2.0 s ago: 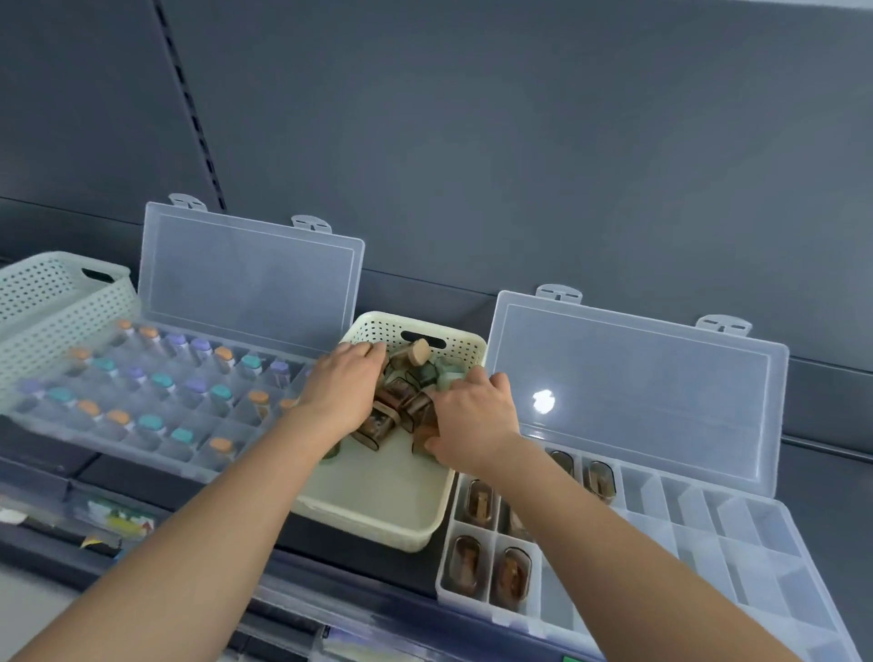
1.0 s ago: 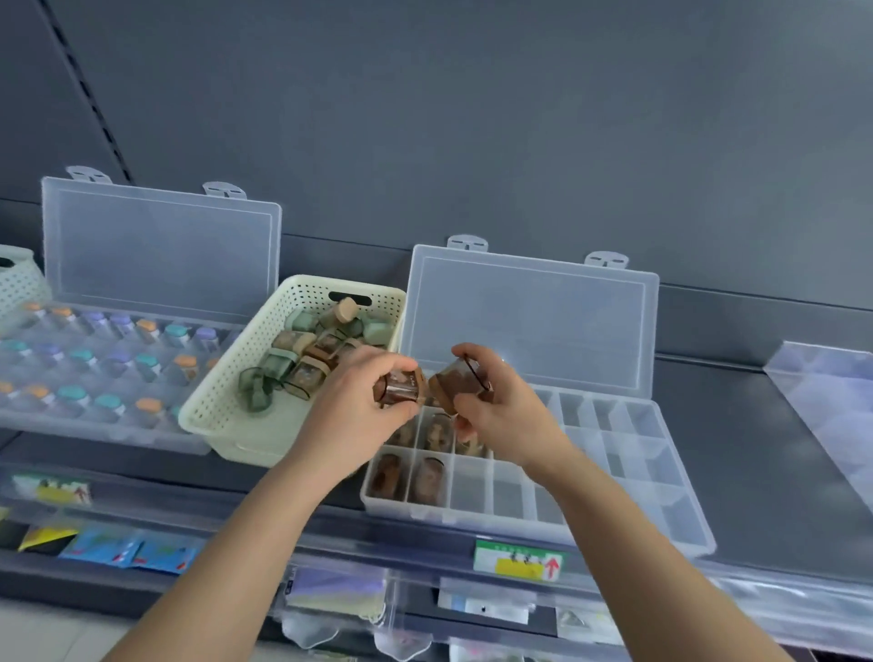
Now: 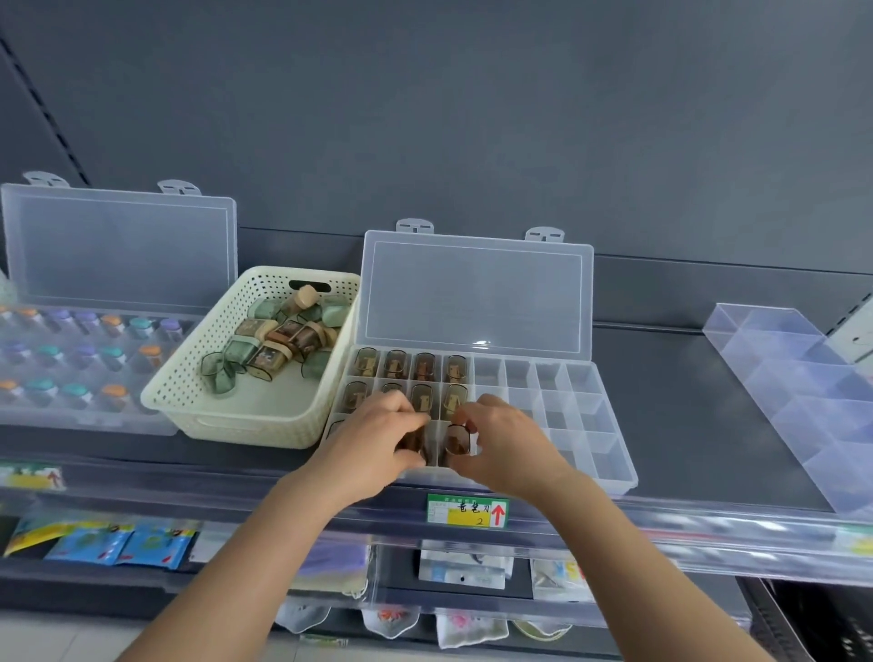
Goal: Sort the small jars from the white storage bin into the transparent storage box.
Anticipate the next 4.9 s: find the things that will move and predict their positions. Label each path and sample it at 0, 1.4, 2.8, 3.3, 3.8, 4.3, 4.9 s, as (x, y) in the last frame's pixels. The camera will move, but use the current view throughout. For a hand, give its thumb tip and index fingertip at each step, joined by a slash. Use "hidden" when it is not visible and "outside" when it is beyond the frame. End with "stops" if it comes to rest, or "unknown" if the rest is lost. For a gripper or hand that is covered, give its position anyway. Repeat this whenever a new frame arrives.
small tan jar: (267, 362) (270, 359) (399, 319) (475, 356) (484, 368) stops
small smoky brown jar: hidden (294, 336) (447, 313) (519, 348) (523, 365) (521, 372) (522, 373)
left hand: (432, 447)/(438, 398) (245, 362)/(263, 352) (403, 331)/(407, 293) (495, 364)/(482, 327) (504, 373)/(497, 341) (494, 371)/(497, 347) (401, 351)/(408, 336)
right hand: (444, 448)/(447, 418) (299, 357)/(301, 346) (420, 319)/(439, 308) (510, 357)/(520, 323) (517, 369)/(519, 350) (523, 367)/(527, 376) (455, 360)/(447, 339)

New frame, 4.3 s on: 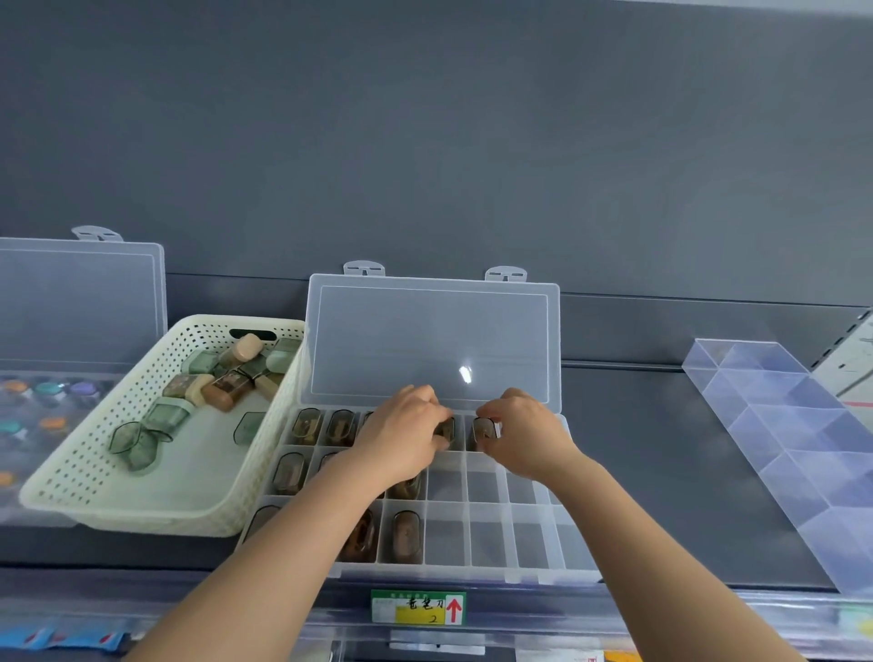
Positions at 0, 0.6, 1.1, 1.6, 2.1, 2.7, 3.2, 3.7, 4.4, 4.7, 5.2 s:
small green jar: (134, 446) (134, 446) (130, 434) (127, 421) (238, 397) (439, 462) (452, 474) (451, 480) hidden hidden hidden
small green jar: (250, 429) (250, 429) (250, 429) (241, 424) (292, 391) (482, 459) (487, 472) stops
left hand: (451, 432)/(457, 402) (339, 420)/(350, 400) (123, 439)/(157, 422) (128, 429)/(157, 419) (251, 404)/(251, 359) (451, 466)/(457, 413) (465, 485)/(463, 439) (453, 482)/(467, 449) (303, 430)/(301, 399) (204, 425)/(193, 424) (181, 383)/(199, 378)
right hand: (484, 426)/(489, 435) (403, 425)/(396, 398) (231, 426)/(234, 403) (235, 418)/(241, 406) (284, 406)/(294, 367) (468, 472)/(472, 439) (480, 484)/(476, 454) (479, 478)/(479, 452) (339, 449)/(341, 421) (241, 420)/(260, 399) (247, 377)/(244, 366)

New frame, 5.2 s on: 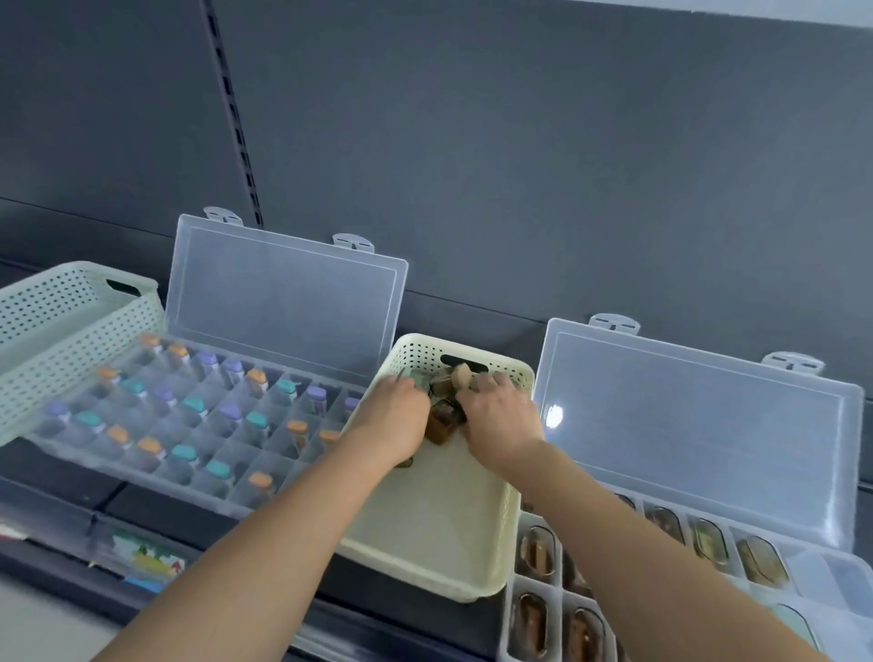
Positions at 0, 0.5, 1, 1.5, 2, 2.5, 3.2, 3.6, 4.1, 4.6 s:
small tan jar: hidden (417, 394) (464, 396) (654, 555) outside outside stops
small tan jar: (460, 377) (449, 388) (509, 388) (707, 546) outside outside hidden hidden hidden hidden
small olive tan jar: (495, 451) (495, 451) (495, 451) (495, 451) (495, 451) (495, 451) (495, 451) (495, 451) (478, 448) (474, 453)
left hand: (405, 406)/(413, 401) (420, 420)/(418, 406) (494, 415)/(467, 376) (689, 583)/(682, 499) outside/(823, 640) outside/(788, 647) (755, 656)/(739, 583) (474, 487)/(473, 459) (414, 449)/(412, 434) (456, 448)/(446, 413)
right hand: (471, 415)/(463, 401) (440, 393)/(450, 379) (492, 385)/(490, 360) (702, 578)/(698, 515) outside/(852, 659) outside outside/(750, 585) (557, 513)/(549, 459) (480, 442)/(483, 446) (465, 476)/(480, 414)

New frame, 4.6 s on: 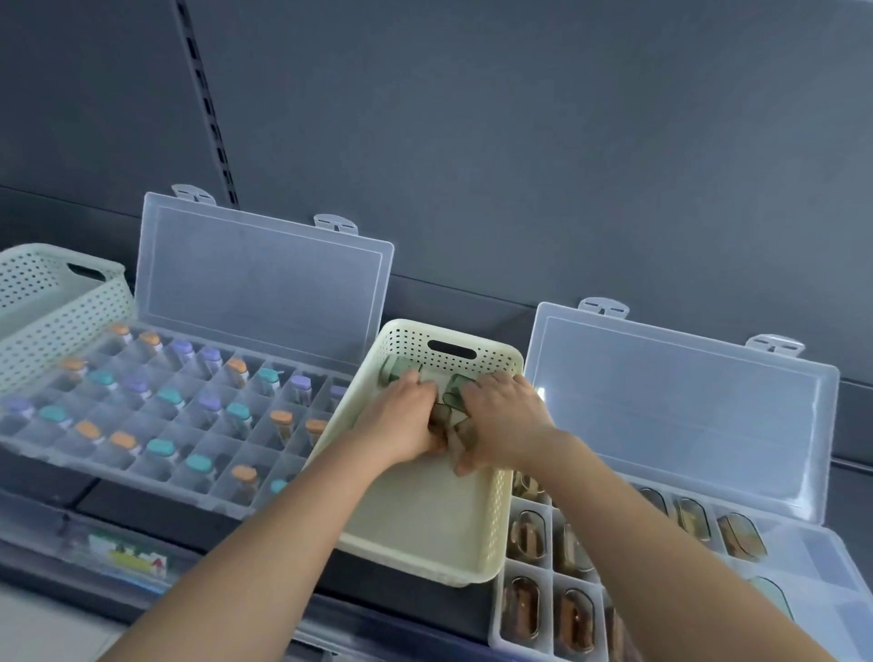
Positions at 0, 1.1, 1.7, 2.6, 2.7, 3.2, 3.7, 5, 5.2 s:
small brown jar: (438, 423) (752, 506) (818, 539) (805, 548) (808, 551) hidden hidden (791, 550) (791, 550)
small olive tan jar: (464, 440) (833, 502) (861, 543) (839, 555) stops
small green jar: (365, 437) (365, 437) (365, 437) (365, 437) (365, 437) (365, 437) (362, 439) (418, 389) (461, 400)
small green jar: (460, 392) (460, 392) (460, 392) (460, 392) (460, 392) (460, 392) (457, 398) (464, 393) (528, 420)
left hand: (445, 434)/(434, 400) (768, 530)/(744, 461) (831, 560)/(813, 509) (819, 551)/(793, 523) (810, 537)/(780, 509) (569, 448)/(575, 436) (374, 432)/(388, 418) (434, 400)/(415, 368) (479, 414)/(465, 361)
right hand: (455, 463)/(469, 400) (809, 514)/(815, 469) (842, 559)/(835, 521) (816, 552)/(803, 517) (815, 537)/(801, 504) (656, 465)/(635, 431) (474, 411)/(464, 399) (458, 390)/(467, 355) (518, 413)/(520, 371)

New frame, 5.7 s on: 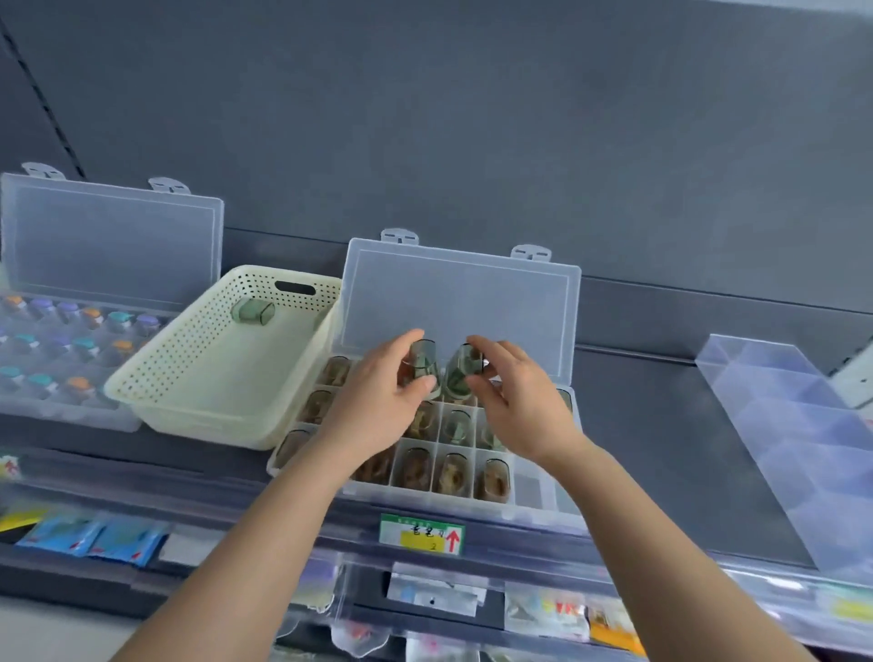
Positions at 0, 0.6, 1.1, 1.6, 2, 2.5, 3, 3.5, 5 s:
small green jar: (421, 366) (540, 420) (532, 436) (519, 438) stops
small green jar: (462, 371) (572, 430) (567, 443) (559, 441) stops
small green jar: (252, 311) (252, 311) (252, 311) (252, 311) (252, 311) (252, 311) (249, 303) (277, 317) (537, 471)
small green jar: hidden hidden hidden hidden hidden hidden (325, 299) (292, 292) (585, 481)
left hand: (435, 367)/(424, 317) (550, 427)/(546, 378) (538, 435)/(531, 406) (508, 416)/(498, 386) (349, 368)/(350, 346) (216, 319)/(240, 310) (232, 320)/(256, 302) (276, 319)/(281, 304) (545, 484)/(556, 426)
right hand: (469, 369)/(466, 329) (577, 429)/(570, 394) (568, 444)/(557, 413) (539, 423)/(531, 400) (409, 391)/(404, 375) (290, 324)/(298, 310) (321, 320)/(321, 313) (290, 314)/(294, 279) (576, 496)/(572, 445)

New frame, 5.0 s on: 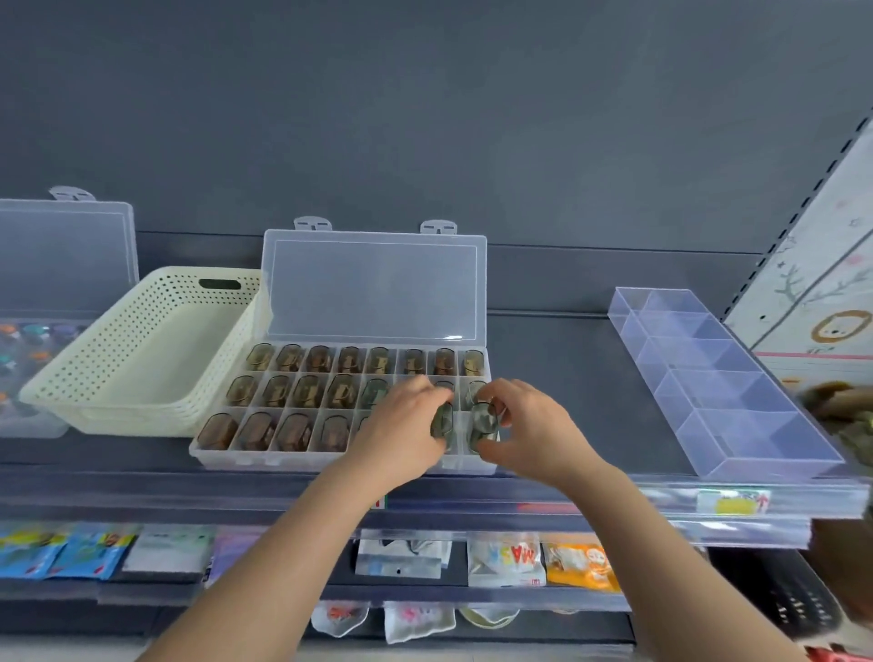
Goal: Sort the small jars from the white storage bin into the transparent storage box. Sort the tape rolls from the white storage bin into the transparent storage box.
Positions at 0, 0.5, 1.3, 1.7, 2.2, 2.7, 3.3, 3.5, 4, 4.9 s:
cream perforated storage bin: (157, 354) (157, 354) (157, 354) (156, 354) (121, 324) outside outside outside outside outside
left hand: (450, 431)/(459, 380) (451, 434)/(455, 394) (147, 382)/(167, 350) (64, 368)/(71, 343) (2, 345)/(28, 320) outside outside outside outside outside
right hand: (476, 438)/(474, 394) (465, 437)/(466, 403) (241, 378)/(244, 353) (200, 354)/(226, 330) (191, 325)/(199, 300) outside outside outside outside outside

